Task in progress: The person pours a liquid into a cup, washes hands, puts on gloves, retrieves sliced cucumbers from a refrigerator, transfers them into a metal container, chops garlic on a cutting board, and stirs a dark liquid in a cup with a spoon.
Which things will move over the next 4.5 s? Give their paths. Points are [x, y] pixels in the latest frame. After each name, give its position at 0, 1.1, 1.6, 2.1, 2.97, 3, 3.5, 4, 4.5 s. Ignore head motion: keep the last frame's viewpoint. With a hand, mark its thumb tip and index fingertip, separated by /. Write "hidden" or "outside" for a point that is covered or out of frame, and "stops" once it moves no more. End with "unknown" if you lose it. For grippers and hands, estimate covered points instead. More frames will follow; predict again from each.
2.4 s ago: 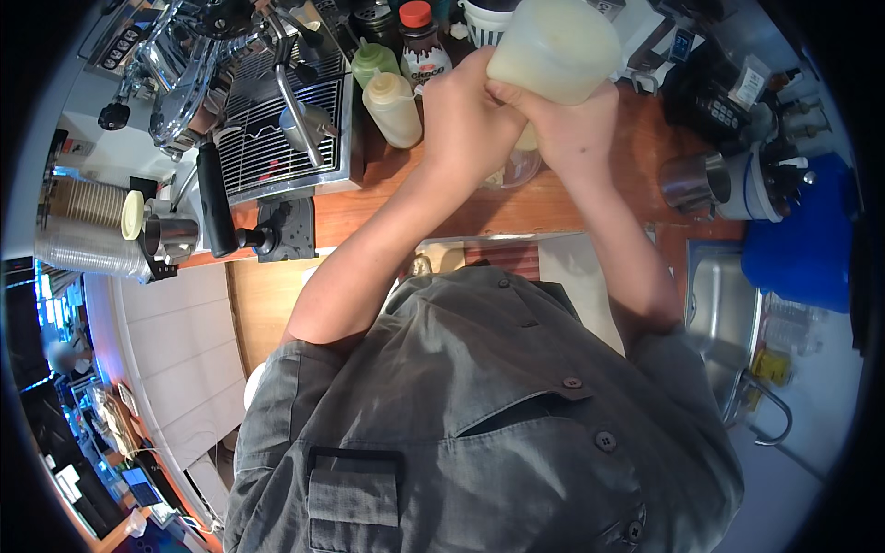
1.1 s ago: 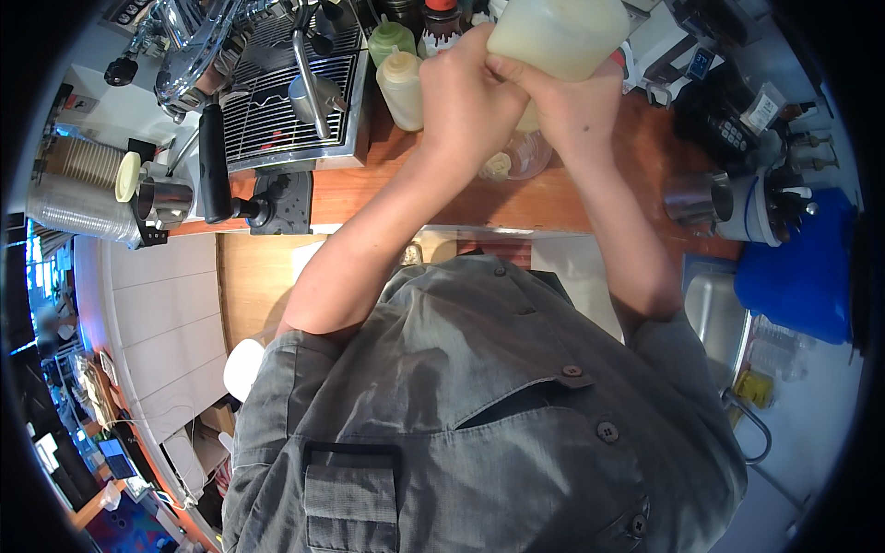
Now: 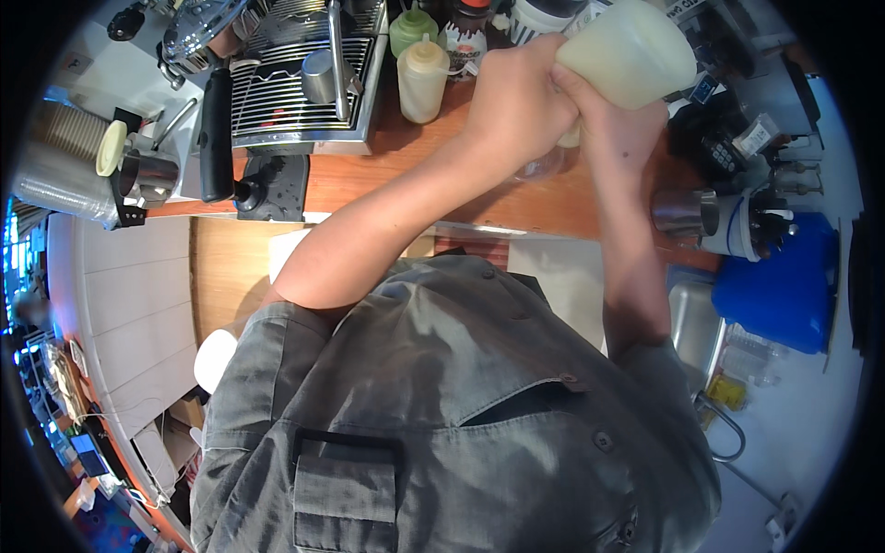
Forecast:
large squeeze bottle of cream sauce: [613, 69] [598, 54] [617, 60] [615, 58] [621, 71] [621, 71] [616, 67] [595, 75] [593, 93]
left hand: [568, 80]/[569, 61] [548, 72]/[553, 41] [564, 72]/[569, 51] [567, 70]/[570, 40] [574, 75]/[573, 56] [575, 75]/[575, 56] [572, 74]/[573, 49] [562, 105]/[560, 65] [572, 137]/[574, 62]
right hand: [552, 65]/[577, 51] [529, 48]/[561, 34] [549, 52]/[579, 39] [558, 52]/[581, 37] [568, 63]/[587, 43] [569, 65]/[588, 44] [560, 58]/[584, 41] [545, 78]/[565, 57] [549, 91]/[571, 67]

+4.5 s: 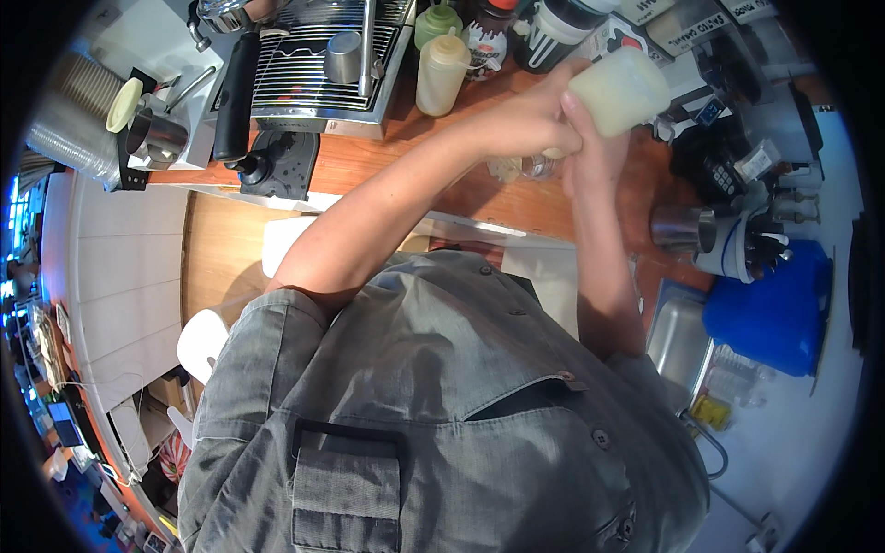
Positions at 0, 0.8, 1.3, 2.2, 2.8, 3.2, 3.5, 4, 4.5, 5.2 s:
large squeeze bottle of cream sauce: [606, 101] [611, 120] [624, 123] [615, 120] [612, 116] [603, 123] [583, 130] [603, 155] [607, 191] [542, 105]
clear plastic cup: [526, 165] [526, 165] hidden hidden hidden [538, 151] [514, 154] [522, 150] [505, 160] [451, 156]
left hand: [583, 139]/[590, 71] [579, 149]/[602, 84] [587, 177]/[590, 90] [593, 173]/[582, 94] [583, 169]/[566, 135] [559, 186]/[552, 95] [529, 213]/[503, 115] [520, 205]/[496, 125] [513, 204]/[484, 128] [402, 269]/[395, 231]
right hand: [565, 94]/[587, 75] [590, 117]/[607, 91] [644, 133]/[636, 105] [597, 120]/[624, 97] [583, 116]/[617, 95] [590, 112]/[625, 97] [566, 118]/[614, 106] [648, 159]/[623, 145] [597, 184]/[585, 172] [578, 203]/[548, 195]

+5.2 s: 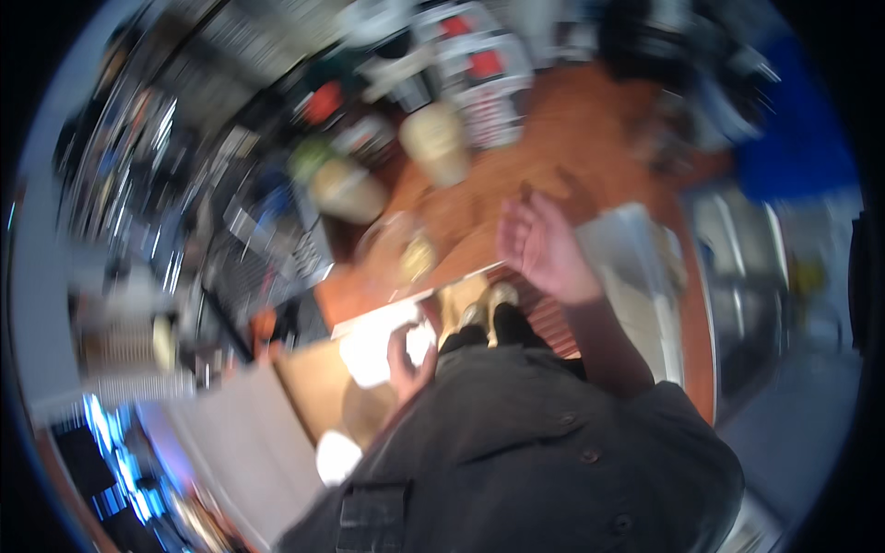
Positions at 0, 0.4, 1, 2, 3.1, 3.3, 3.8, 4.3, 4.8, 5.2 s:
left hand: [434, 344]/[409, 320] [591, 302]/[596, 295] [753, 323]/[751, 331] [724, 263]/[713, 269] [792, 243]/[789, 250] [767, 265]/[766, 254] [711, 404]/[708, 408] [601, 427]/[603, 416] [577, 459]/[580, 455] [548, 450]/[550, 448]
right hand: [540, 193]/[510, 206] [772, 347]/[779, 350] [771, 334]/[769, 332] [759, 292]/[760, 310] [756, 314]/[760, 311] [781, 310]/[790, 300] [613, 501]/[621, 493] [438, 418]/[439, 417] [467, 346]/[468, 342] [523, 295]/[522, 290]

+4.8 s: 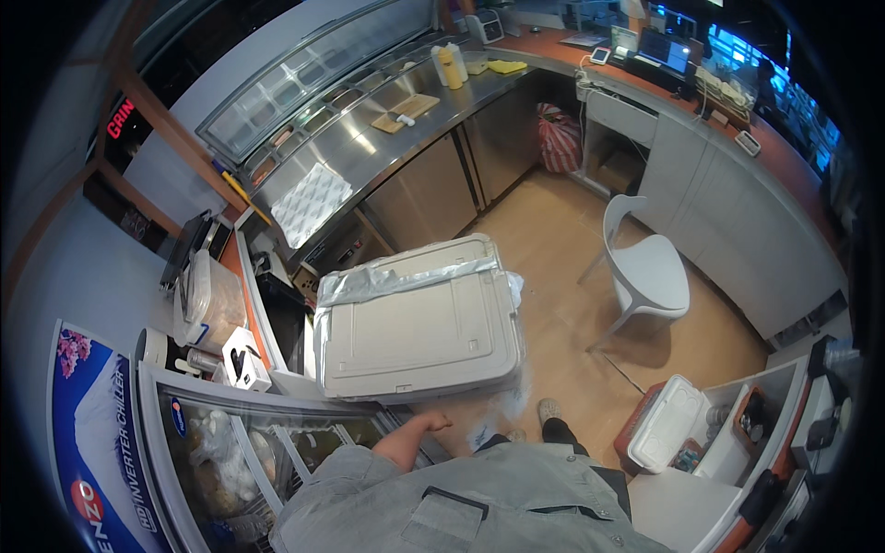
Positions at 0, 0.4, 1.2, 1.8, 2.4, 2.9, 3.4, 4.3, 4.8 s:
left hand: [452, 425]/[445, 422] [491, 426]/[484, 420] [578, 429]/[579, 423] [679, 433]/[681, 430] [658, 482]/[656, 476] [714, 526]/[718, 528] unknown
right hand: [614, 490]/[612, 491] [581, 550]/[579, 549] outside outside unknown

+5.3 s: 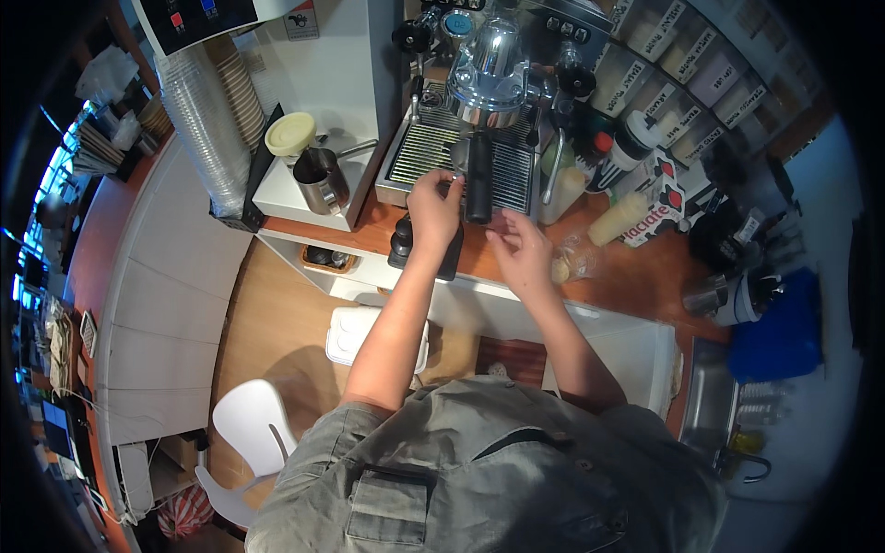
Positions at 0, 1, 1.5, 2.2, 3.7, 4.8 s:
white plastic chair: [250, 440] [250, 440] [253, 452] hidden [269, 459] hidden
left hand: [460, 183]/[454, 184] [441, 487]/[454, 467] outside outside [328, 527]/[327, 515] [365, 535]/[354, 528]
right hand: [491, 235]/[502, 213] [447, 395]/[442, 389] [295, 460]/[293, 456] [229, 526]/[229, 517] outside outside

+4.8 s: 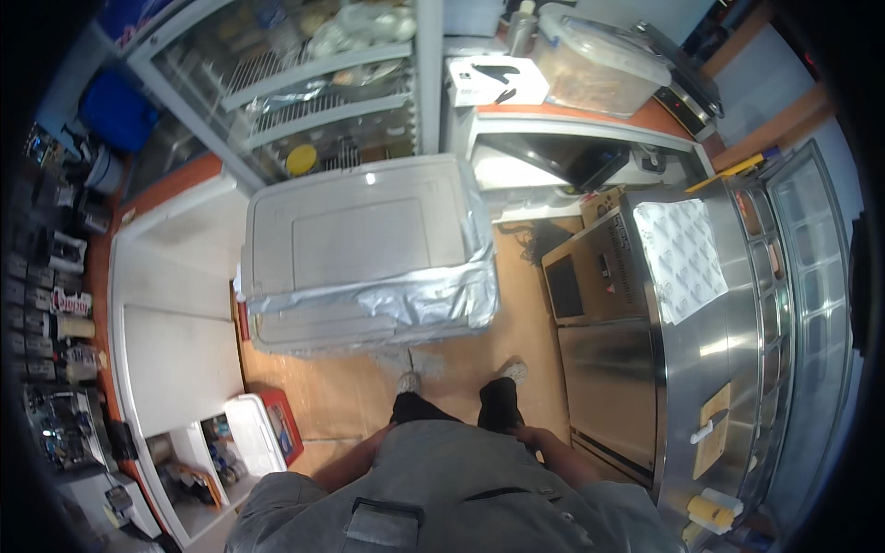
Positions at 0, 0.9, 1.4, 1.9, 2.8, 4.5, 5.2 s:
black disposable glove: hidden hidden hidden [507, 40] [499, 52] [683, 487] [663, 532]
left hand: [398, 420]/[409, 428] [464, 68]/[464, 62] [463, 77]/[466, 75] [488, 8]/[487, 12] [488, 89]/[476, 92] [696, 475]/[697, 473] [664, 530]/[668, 526]
right hand: [501, 430]/[512, 422] [591, 305]/[585, 294] [574, 173]/[567, 155] [515, 113]/[502, 91] [527, 31]/[531, 30] [684, 492]/[687, 495] [662, 544]/[665, 541]

